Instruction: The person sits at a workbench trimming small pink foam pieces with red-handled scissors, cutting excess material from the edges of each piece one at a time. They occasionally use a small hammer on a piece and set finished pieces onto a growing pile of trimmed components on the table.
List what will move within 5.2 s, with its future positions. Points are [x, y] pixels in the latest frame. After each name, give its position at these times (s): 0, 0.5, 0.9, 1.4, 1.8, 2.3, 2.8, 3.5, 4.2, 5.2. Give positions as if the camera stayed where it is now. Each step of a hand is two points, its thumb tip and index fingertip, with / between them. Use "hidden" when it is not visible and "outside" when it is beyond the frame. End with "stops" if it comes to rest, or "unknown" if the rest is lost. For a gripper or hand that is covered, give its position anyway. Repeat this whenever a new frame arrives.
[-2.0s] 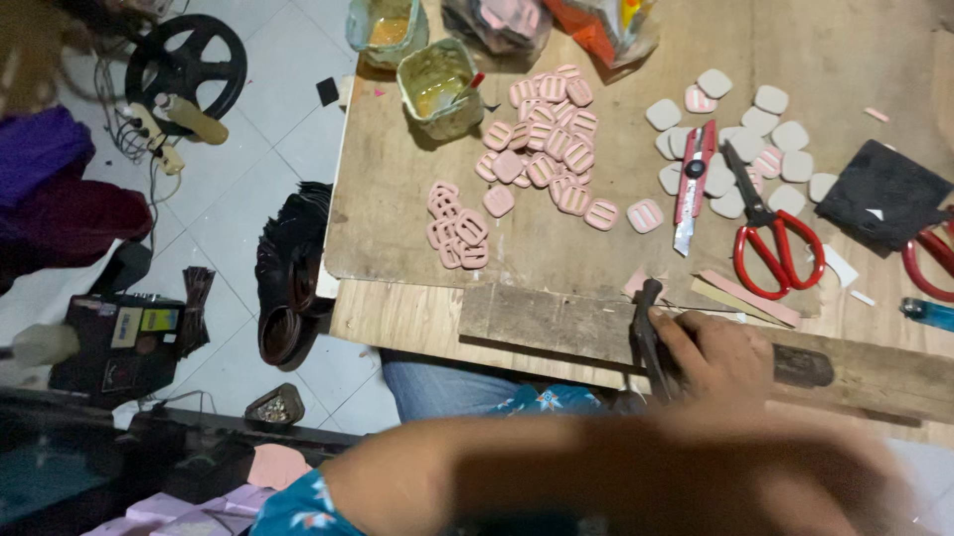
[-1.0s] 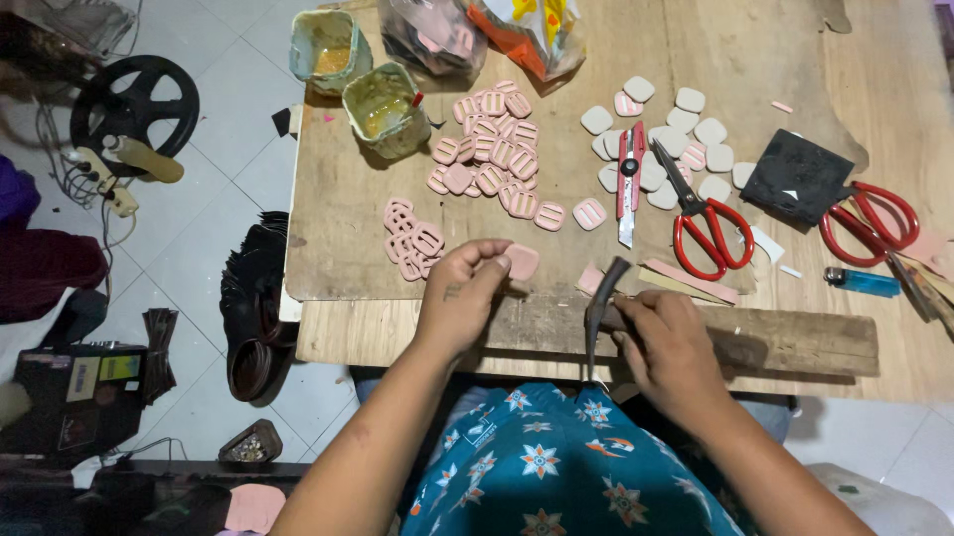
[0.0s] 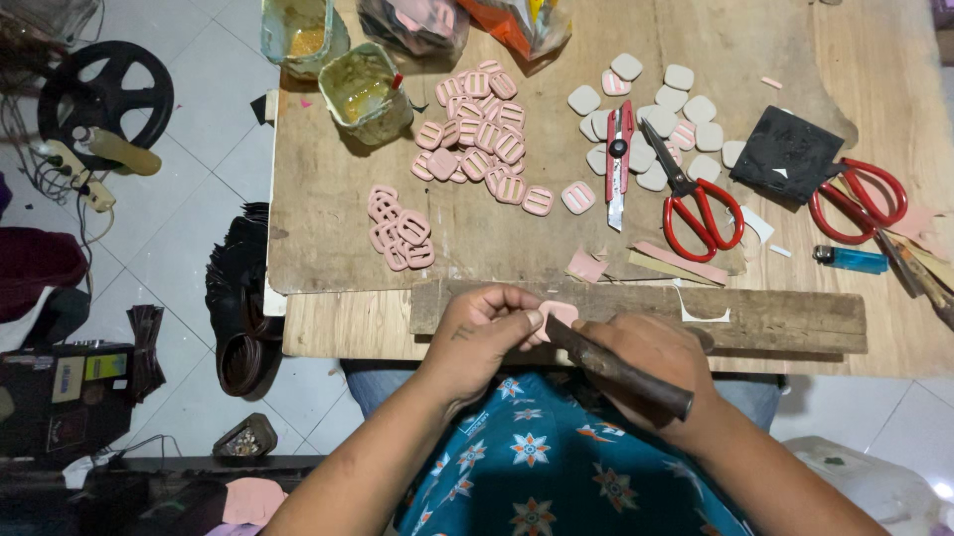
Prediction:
small wooden-handled hammer: [619, 369] [645, 349] [635, 361] [624, 393] [632, 400] [633, 383] [625, 307] [590, 340] [594, 330] [656, 343]
pink foam buckle piece: [558, 317] [558, 300] [576, 344] [557, 311] [574, 340] [546, 304] [543, 305] [544, 302] [538, 308] [528, 300]
left hand: [535, 315]/[542, 309] [543, 315]/[544, 310] [565, 338]/[574, 319] [548, 323]/[548, 309] [558, 339]/[564, 334] [537, 324]/[539, 312] [538, 333]/[542, 316] [534, 335]/[535, 311] [553, 334]/[538, 289] [522, 302]/[528, 293]
right hand: [583, 368]/[579, 336] [599, 338]/[632, 324] [596, 360]/[620, 342] [579, 390]/[602, 367] [569, 391]/[601, 377] [600, 383]/[621, 359] [608, 332]/[621, 326] [587, 362]/[573, 320] [588, 352]/[579, 309] [623, 373]/[627, 349]

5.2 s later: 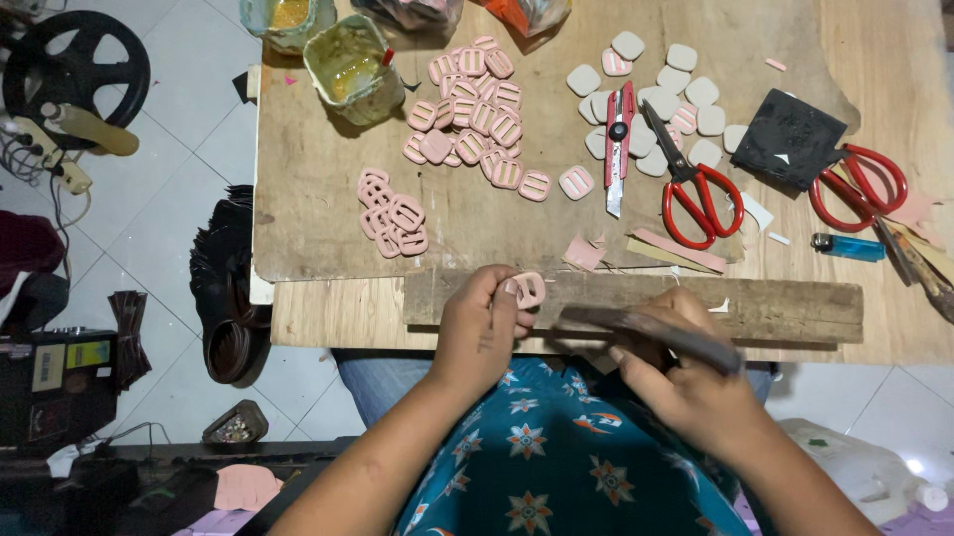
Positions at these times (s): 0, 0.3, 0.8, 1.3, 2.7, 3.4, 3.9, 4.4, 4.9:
small wooden-handled hammer: [653, 332] [622, 372] [622, 369] [599, 377] [603, 367] [606, 350] [587, 368] [607, 312] [589, 301]
pink foam buckle piece: [526, 290] [544, 297] [558, 319] [546, 303] [539, 325] [541, 323] [553, 321] [541, 294] [534, 296]
left hand: [517, 290]/[523, 281] [534, 303]/[540, 275] [543, 317]/[560, 295] [533, 301]/[545, 283] [536, 325]/[547, 316] [528, 320]/[542, 312] [534, 323]/[550, 313] [524, 310]/[526, 298] [534, 321]/[526, 309]
right hand: [620, 362]/[623, 338] [604, 364]/[596, 329] [591, 376]/[584, 348] [589, 375]/[576, 331] [573, 368]/[575, 345] [569, 362]/[574, 341] [570, 367]/[573, 341] [613, 338]/[625, 300] [577, 326]/[576, 286]

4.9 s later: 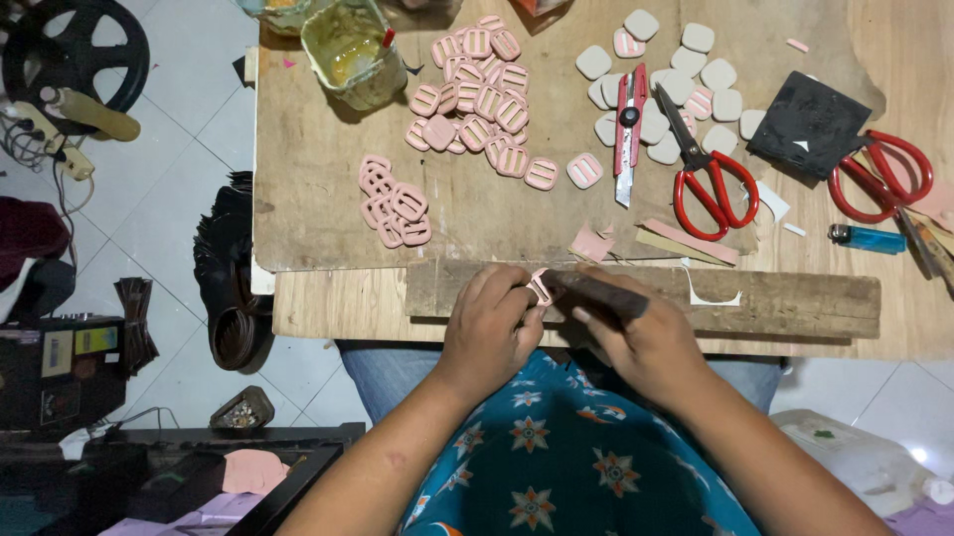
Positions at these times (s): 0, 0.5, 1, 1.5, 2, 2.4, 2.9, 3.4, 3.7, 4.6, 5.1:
small wooden-handled hammer: [596, 293] [597, 309] [606, 318] [586, 289] [575, 293] [576, 292] [611, 288] [609, 288] [608, 285] [642, 305] [642, 305]
red-handled scissors: [696, 161] [696, 161] [696, 161] [696, 161] [696, 161] [696, 161] [696, 161] [696, 161] [696, 161] [693, 161] [711, 206]
pink foam buckle piece: [540, 287] [543, 283] [544, 286] [535, 288] [538, 276] [532, 268] [526, 259] hidden hidden [423, 202] [423, 202]
pink foam buckle piece: [438, 131] [438, 131] [438, 131] [438, 131] [438, 131] [438, 131] [438, 131] [438, 131] [446, 129] [531, 242] [521, 227]
left hand: [539, 313]/[532, 301] [539, 313]/[532, 305] [537, 311]/[533, 305] [545, 315]/[537, 307] [541, 317]/[534, 310] [542, 315]/[535, 305] [512, 273]/[514, 261] [427, 163]/[426, 147] [448, 134]/[444, 114] [526, 247]/[524, 226] [514, 232]/[512, 212]
right hand: [583, 319]/[583, 277] [589, 337]/[580, 289] [596, 345]/[588, 294] [574, 316]/[566, 278] [565, 316]/[551, 281] [567, 311]/[557, 274] [613, 303]/[611, 254] [608, 301]/[608, 255] [606, 304]/[609, 258] [684, 196]/[706, 175] [713, 259]/[716, 226]

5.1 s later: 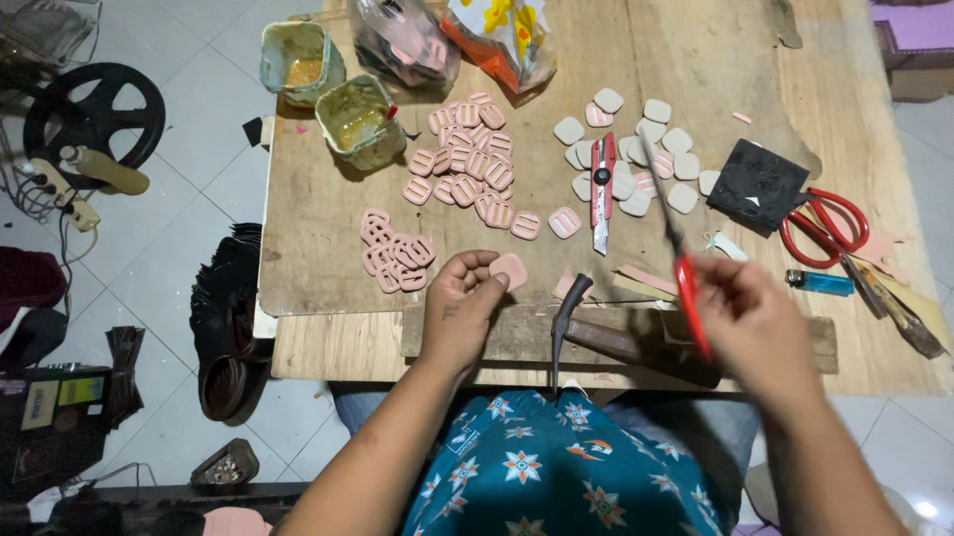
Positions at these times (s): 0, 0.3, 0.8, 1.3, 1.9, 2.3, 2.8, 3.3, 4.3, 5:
red-handled scissors: [678, 253] [599, 369] [593, 377] [590, 373] [580, 373] [579, 372] [576, 372] [594, 369] [586, 380] [593, 382]
pink foam buckle piece: [508, 272] [520, 277] [522, 282] [516, 283] [514, 283] [513, 284] [511, 285] [513, 287] [512, 302] [514, 298]
left hand: [503, 277]/[501, 259] [510, 282]/[509, 263] [501, 281]/[505, 271] [499, 284]/[506, 272] [501, 288]/[502, 277] [497, 288]/[501, 279] [496, 290]/[499, 281] [497, 283]/[505, 268] [497, 292]/[509, 279] [491, 287]/[503, 295]
right hand: [685, 301]/[687, 271] [622, 412]/[587, 383] [608, 420]/[584, 389] [612, 410]/[576, 390] [590, 406]/[571, 397] [588, 407]/[570, 398] [584, 405]/[569, 399] [611, 396]/[579, 398] [594, 416]/[596, 416] [601, 419]/[586, 400]

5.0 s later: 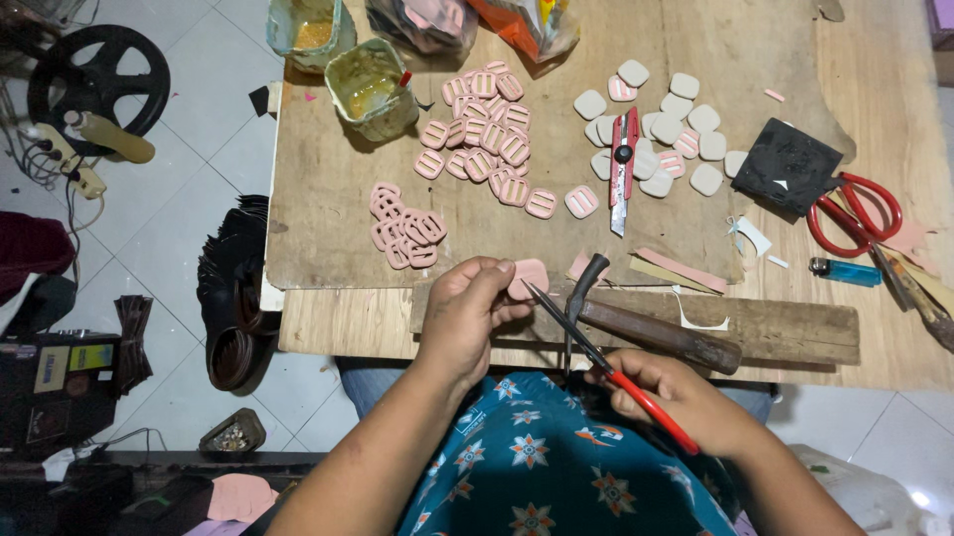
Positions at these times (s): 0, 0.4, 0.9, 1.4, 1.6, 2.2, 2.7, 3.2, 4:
right hand: [610, 403]/[594, 383] [610, 399]/[596, 391] [604, 399]/[614, 401] [607, 402]/[596, 389] [610, 399]/[594, 388] [609, 386]/[590, 384] [608, 386]/[594, 387] [616, 381]/[594, 388] [621, 384]/[598, 392]

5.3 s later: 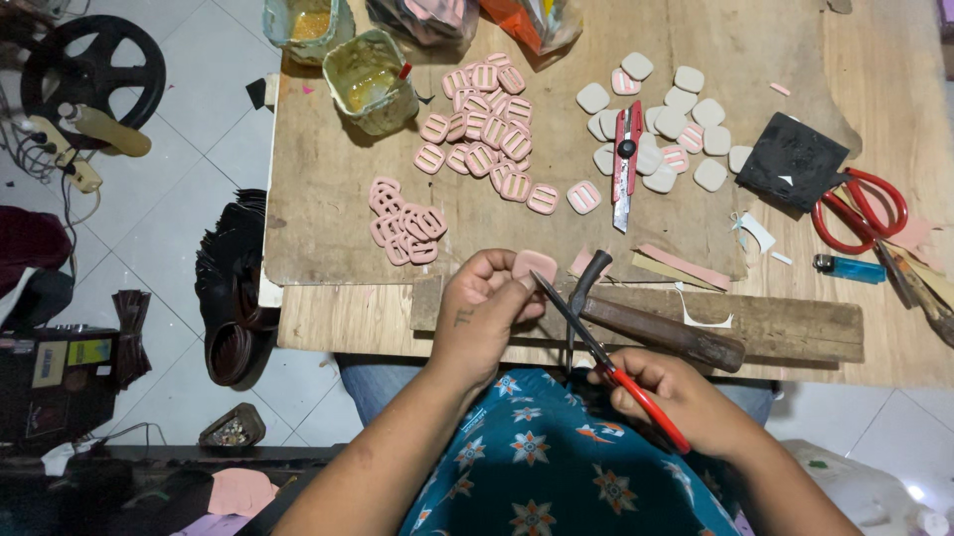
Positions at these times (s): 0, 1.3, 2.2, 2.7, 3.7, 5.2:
red-handled scissors: [605, 362] [604, 362] [712, 252] [709, 253] [620, 347] [613, 360]
pink foam buckle piece: [534, 270] [529, 285] [508, 238] stops
pink foam buckle piece: [516, 188] [516, 188] [516, 188] [521, 186] [542, 264] [542, 266]
left hand: [530, 277]/[528, 262] [508, 272]/[521, 286] [498, 230]/[500, 219] [517, 188]/[520, 181] [522, 260]/[524, 245] [520, 268]/[521, 259]
right hand: [611, 400]/[597, 385] [606, 397]/[615, 400] [712, 289]/[734, 280] [706, 288]/[730, 278] [642, 388]/[607, 370] [616, 395]/[602, 381]

